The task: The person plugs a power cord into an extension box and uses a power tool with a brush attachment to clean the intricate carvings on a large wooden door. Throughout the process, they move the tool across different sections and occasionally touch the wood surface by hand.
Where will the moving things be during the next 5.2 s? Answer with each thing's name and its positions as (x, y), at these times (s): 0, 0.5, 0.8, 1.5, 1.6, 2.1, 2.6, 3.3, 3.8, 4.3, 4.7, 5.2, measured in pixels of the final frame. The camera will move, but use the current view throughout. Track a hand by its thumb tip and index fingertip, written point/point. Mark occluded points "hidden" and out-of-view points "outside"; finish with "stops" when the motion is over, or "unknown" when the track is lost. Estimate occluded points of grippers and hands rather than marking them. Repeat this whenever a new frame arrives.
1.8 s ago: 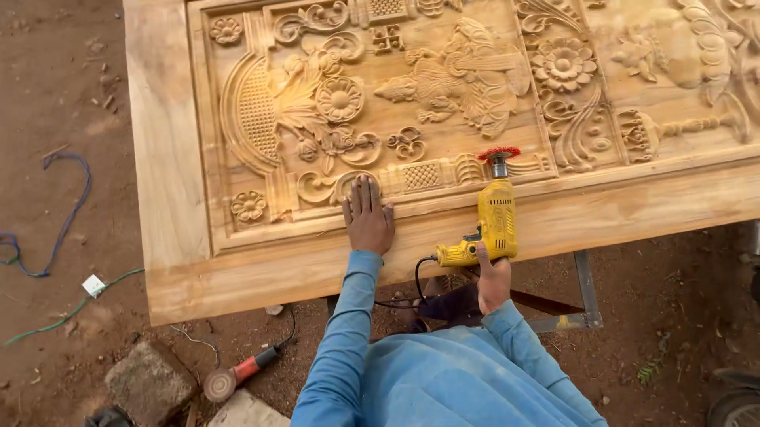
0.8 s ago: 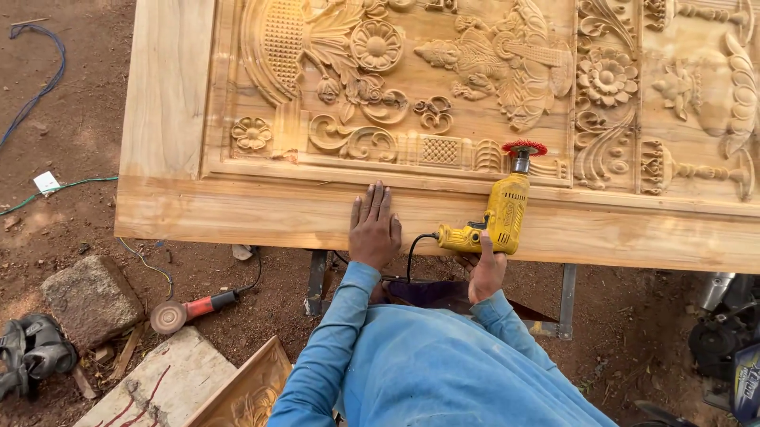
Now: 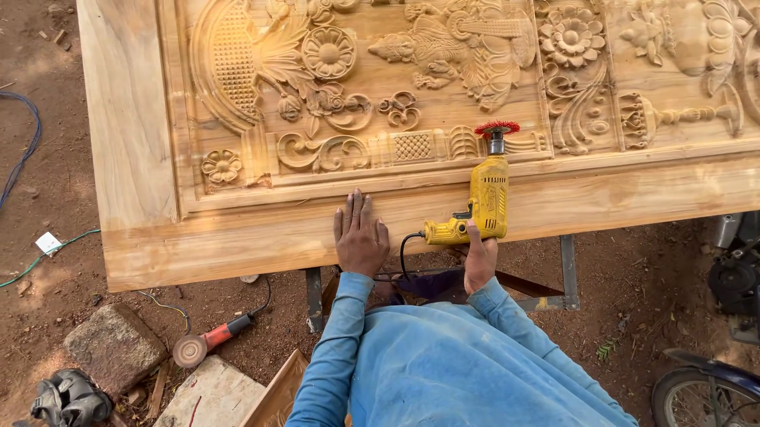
yellow corded drill with red brush wheel: (489, 198) (489, 195) (490, 194) (492, 192) (492, 191) (508, 171) (502, 123) (508, 101) (516, 99) (450, 78) (449, 77) (439, 80)
left hand: (379, 221)/(367, 196) (381, 219)/(369, 194) (381, 219)/(369, 194) (383, 216)/(371, 193) (382, 216)/(371, 192) (380, 210)/(370, 189) (487, 109)/(483, 121) (510, 73)/(501, 81) (522, 76)/(503, 88) (453, 49)/(446, 57) (451, 53)/(446, 63) (435, 51)/(430, 62)
right hand: (472, 223)/(469, 222) (474, 221)/(471, 219) (473, 220)/(470, 219) (477, 219)/(473, 217) (478, 217)/(473, 215) (508, 198)/(497, 190) (488, 146)/(497, 137) (486, 124)/(499, 113) (497, 120)/(504, 112) (443, 101)/(449, 94) (441, 108)/(446, 101) (426, 104)/(434, 93)

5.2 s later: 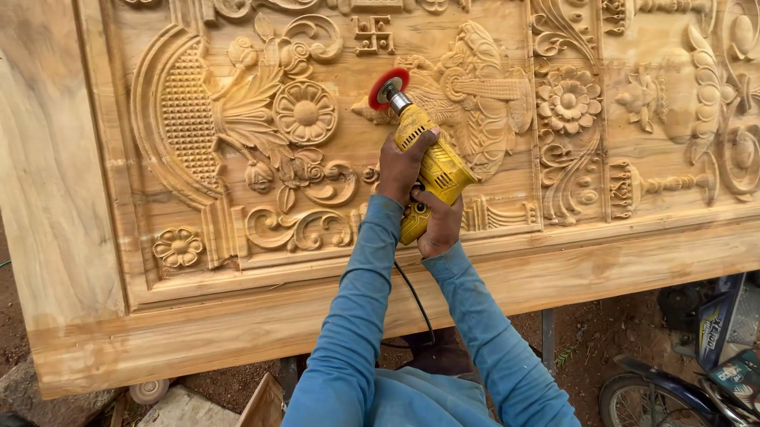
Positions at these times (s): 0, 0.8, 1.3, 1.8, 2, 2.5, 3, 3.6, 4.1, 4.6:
yellow corded drill with red brush wheel: (433, 160) (432, 145) (469, 142) (382, 118) (360, 93) (293, 21) (296, 23) (333, 5) (339, 6) (341, 2)
left hand: (432, 129)/(422, 130) (430, 116)/(425, 115) (472, 113)/(454, 118) (377, 91)/(369, 94) (352, 65)/(345, 71) outside outside/(280, 20) outside/(318, 4) outside/(329, 7) outside/(322, 6)
right hand: (417, 191)/(426, 172) (416, 178)/(427, 159) (453, 173)/(459, 156) (376, 155)/(381, 138) (354, 133)/(359, 111) (287, 51)/(282, 41) (302, 57)/(296, 44) (332, 48)/(325, 37) (334, 45)/(331, 34) (338, 44)/(333, 33)

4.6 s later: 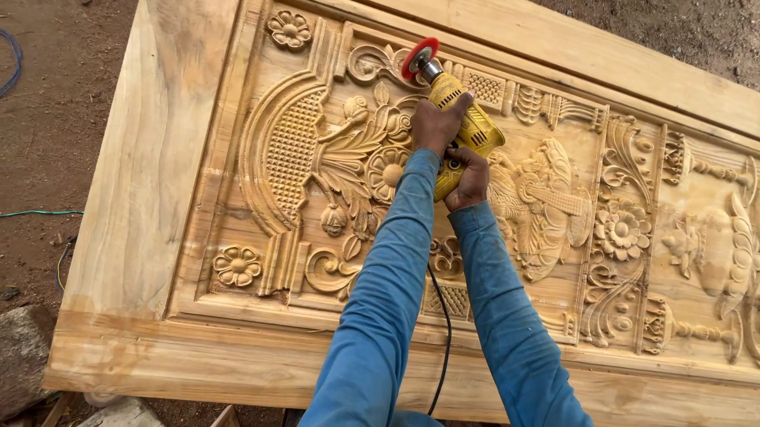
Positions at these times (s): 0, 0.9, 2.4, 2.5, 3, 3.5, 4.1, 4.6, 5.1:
yellow corded drill with red brush wheel: (464, 117) (472, 125) (463, 122) (436, 118) (336, 81) (330, 76) (371, 63) (351, 83) (309, 78)
left hand: (466, 94)/(439, 111) (480, 103)/(449, 117) (461, 97)/(442, 114) (439, 93)/(414, 107) (329, 48)/(316, 75) (323, 46)/(307, 75) (368, 37)/(343, 66) (342, 53)/(322, 77) (300, 51)/(261, 73)
right hand: (452, 149)/(448, 139) (462, 156)/(457, 145) (450, 155)/(445, 147) (432, 149)/(425, 143) (329, 112)/(325, 105) (326, 112)/(322, 107) (369, 98)/(363, 94) (350, 117)/(343, 115) (318, 110)/(309, 111)

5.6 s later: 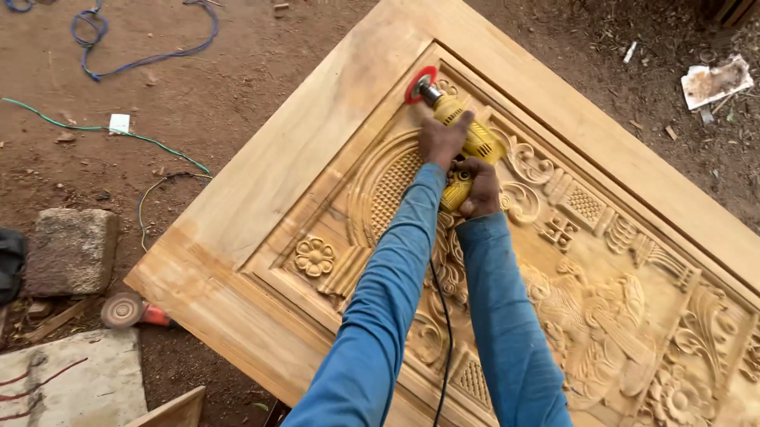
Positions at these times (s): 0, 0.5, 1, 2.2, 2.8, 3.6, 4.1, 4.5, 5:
yellow corded drill with red brush wheel: (469, 134) (449, 141) (430, 222) (499, 227) (474, 250) (503, 271) (518, 247) (551, 233) (532, 251)
left hand: (472, 113)/(440, 125) (449, 121)/(412, 134) (432, 195)/(400, 195) (505, 201)/(474, 205) (476, 225)/(452, 222) (504, 250)/(472, 242) (527, 227)/(490, 222) (558, 213)/(515, 209) (548, 228)/(514, 220)
right hand: (466, 161)/(460, 158) (443, 173)/(435, 173) (428, 253)/(427, 240) (491, 257)/(491, 243) (480, 285)/(475, 269) (499, 310)/(492, 301) (515, 284)/(511, 271) (538, 266)/(533, 256) (526, 282)/(524, 267)

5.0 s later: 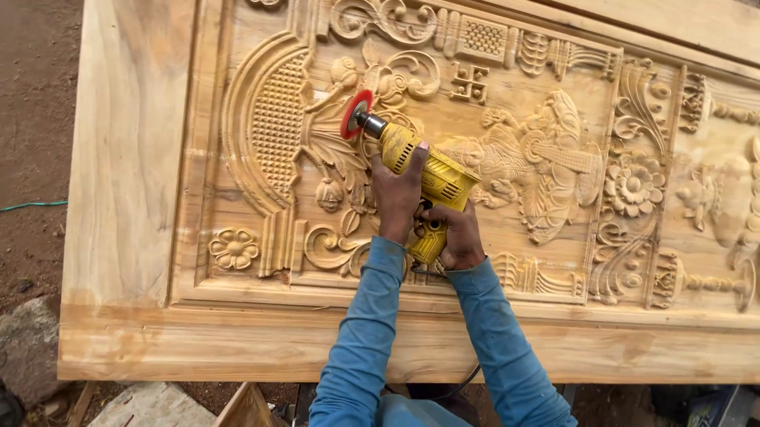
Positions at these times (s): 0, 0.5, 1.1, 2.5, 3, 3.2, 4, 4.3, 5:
yellow corded drill with red brush wheel: (429, 170) (490, 119) (415, 82) (570, 125) (617, 145) (617, 151) (648, 292) (646, 298) (613, 302)
left hand: (430, 140)/(401, 140) (489, 93)/(461, 105) (403, 49)/(364, 51) (586, 98)/(565, 99) (638, 124)/(598, 124) (642, 127)/(613, 130) (663, 278)/(628, 262) (665, 283)/(621, 263) (632, 287)/(589, 270)
right hand: (435, 207)/(429, 189) (475, 158)/(473, 146) (407, 122)/(401, 110) (557, 162)/(554, 149) (598, 169)/(592, 164) (600, 171)/(600, 165) (629, 307)/(631, 299) (629, 318)/(628, 306) (598, 319)/(598, 308)

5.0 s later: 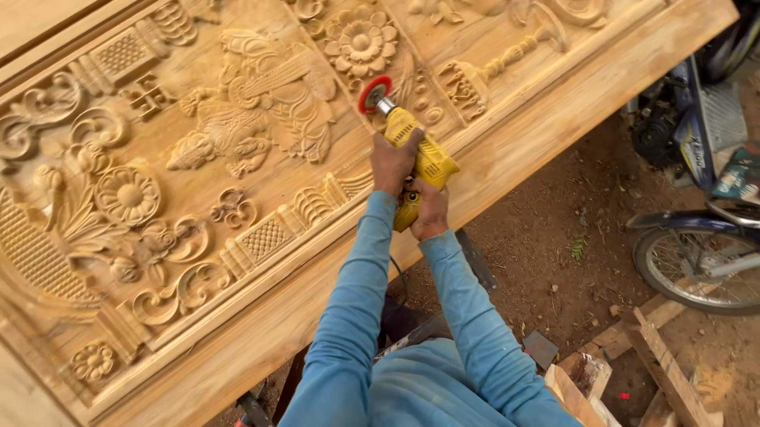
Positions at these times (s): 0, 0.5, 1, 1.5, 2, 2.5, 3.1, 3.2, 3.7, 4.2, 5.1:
yellow corded drill with red brush wheel: (422, 152) (491, 166) (488, 174) (506, 170) (465, 222) (360, 290) (338, 271) (315, 275) (198, 330) (308, 271) (218, 394)
left hand: (420, 128)/(393, 139) (491, 142)/(461, 150) (490, 153)/(460, 157) (517, 145)/(481, 148) (475, 206)/(442, 199) (358, 278)/(342, 275) (320, 260)/(307, 255) (303, 265)/(288, 256) (178, 328)/(178, 312) (286, 264)/(281, 253) (196, 400)/(195, 379)
right hand: (415, 180)/(414, 168) (479, 193)/(478, 182) (478, 209)/(477, 191) (482, 191)/(481, 184) (451, 249)/(450, 243) (367, 326)/(365, 313) (338, 310)/(334, 295) (324, 312)/(322, 298) (232, 358)/(224, 345) (324, 309)/(318, 295) (253, 417)/(239, 405)

